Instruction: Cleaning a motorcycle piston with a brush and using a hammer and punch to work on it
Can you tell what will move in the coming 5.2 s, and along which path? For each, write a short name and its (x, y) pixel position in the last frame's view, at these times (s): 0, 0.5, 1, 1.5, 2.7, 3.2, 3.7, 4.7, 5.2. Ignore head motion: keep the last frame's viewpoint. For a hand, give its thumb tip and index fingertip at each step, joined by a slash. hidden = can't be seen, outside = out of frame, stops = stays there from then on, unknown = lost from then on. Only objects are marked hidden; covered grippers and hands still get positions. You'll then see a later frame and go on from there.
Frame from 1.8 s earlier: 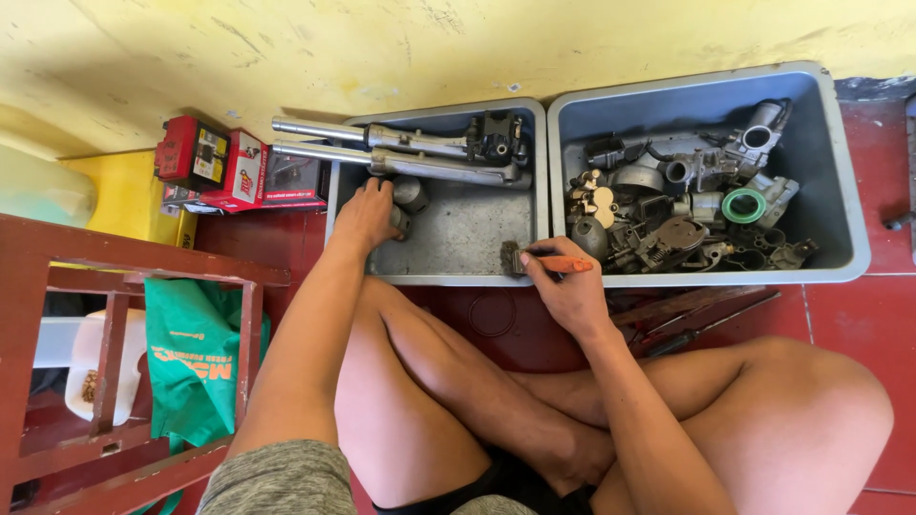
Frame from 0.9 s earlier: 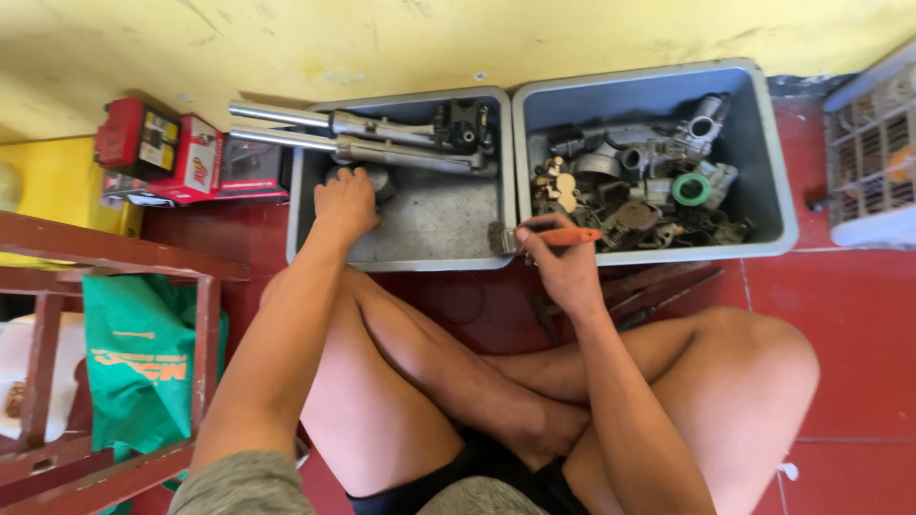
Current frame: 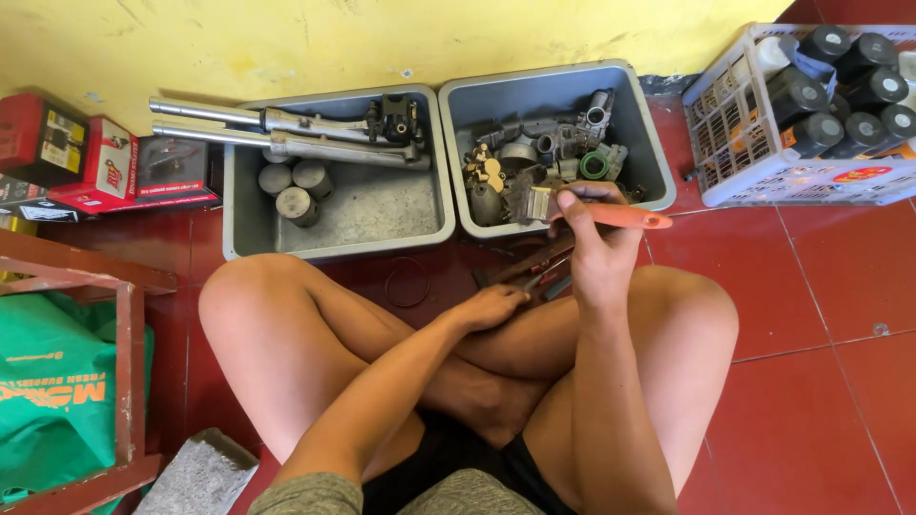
orange-handled paintbrush: (595, 212) (649, 204) (579, 170) (594, 160) (543, 191) stops
hammer: (527, 263) (527, 263) (527, 263) (527, 263) (516, 255) (423, 241) (424, 247) (480, 211) (492, 224)
grimy dark metal engine part: (487, 205) (487, 205) (483, 179) (478, 146) (329, 176) (385, 182) (388, 192) (420, 205) (449, 206)
left hand: (529, 291)/(524, 298) (500, 250)/(504, 244) (471, 200)/(485, 190) (483, 176)/(463, 138) (295, 163)/(339, 151) (344, 159)/(383, 173) (357, 178)/(398, 189) (394, 170)/(440, 206) (435, 198)/(453, 196)
right hand: (568, 194)/(576, 194) (627, 185)/(633, 185) (573, 175)/(588, 160) (582, 167)/(604, 149) (489, 267)/(493, 263) (438, 250)/(434, 223) (441, 261)/(436, 233) (469, 215)/(479, 196) (455, 230)/(482, 223)

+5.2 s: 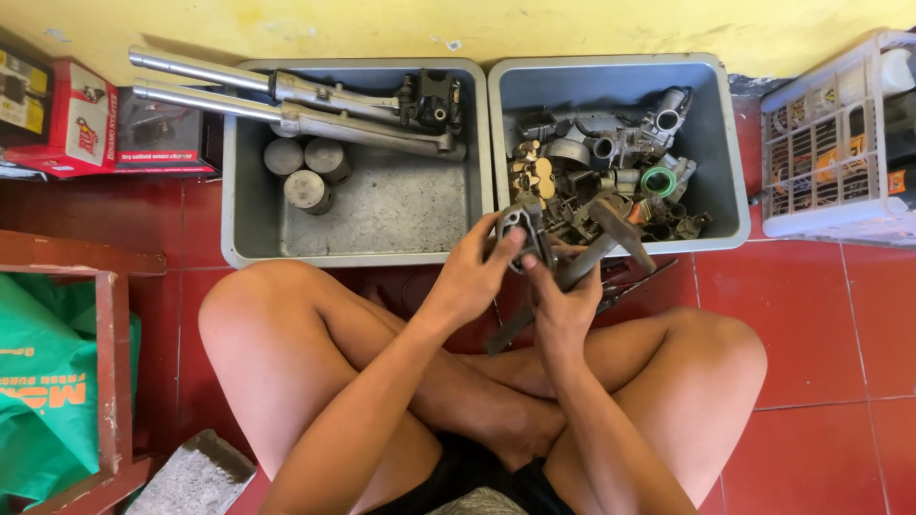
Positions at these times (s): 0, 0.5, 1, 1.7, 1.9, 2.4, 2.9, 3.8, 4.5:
hammer: (575, 267) (529, 281) (528, 272) (534, 301) (560, 286) (545, 299) (512, 315) (655, 359) (503, 295)
grimy dark metal engine part: (521, 235) (471, 211) (456, 210) (475, 228) (473, 226) (476, 227) (480, 227) (468, 222) (454, 222)
left hand: (509, 226)/(522, 220) (442, 190)/(469, 186) (419, 189)/(461, 183) (438, 188)/(483, 193) (441, 185)/(482, 194) (450, 187)/(492, 194) (457, 193)/(494, 196) (439, 184)/(470, 178) (427, 189)/(463, 181)
right hand: (523, 262)/(551, 255) (523, 280)/(513, 266) (515, 279)/(526, 261) (554, 267)/(532, 272) (578, 263)/(552, 259) (560, 275)/(534, 275) (515, 313)/(498, 309) (610, 361)/(626, 311) (505, 323)/(507, 286)

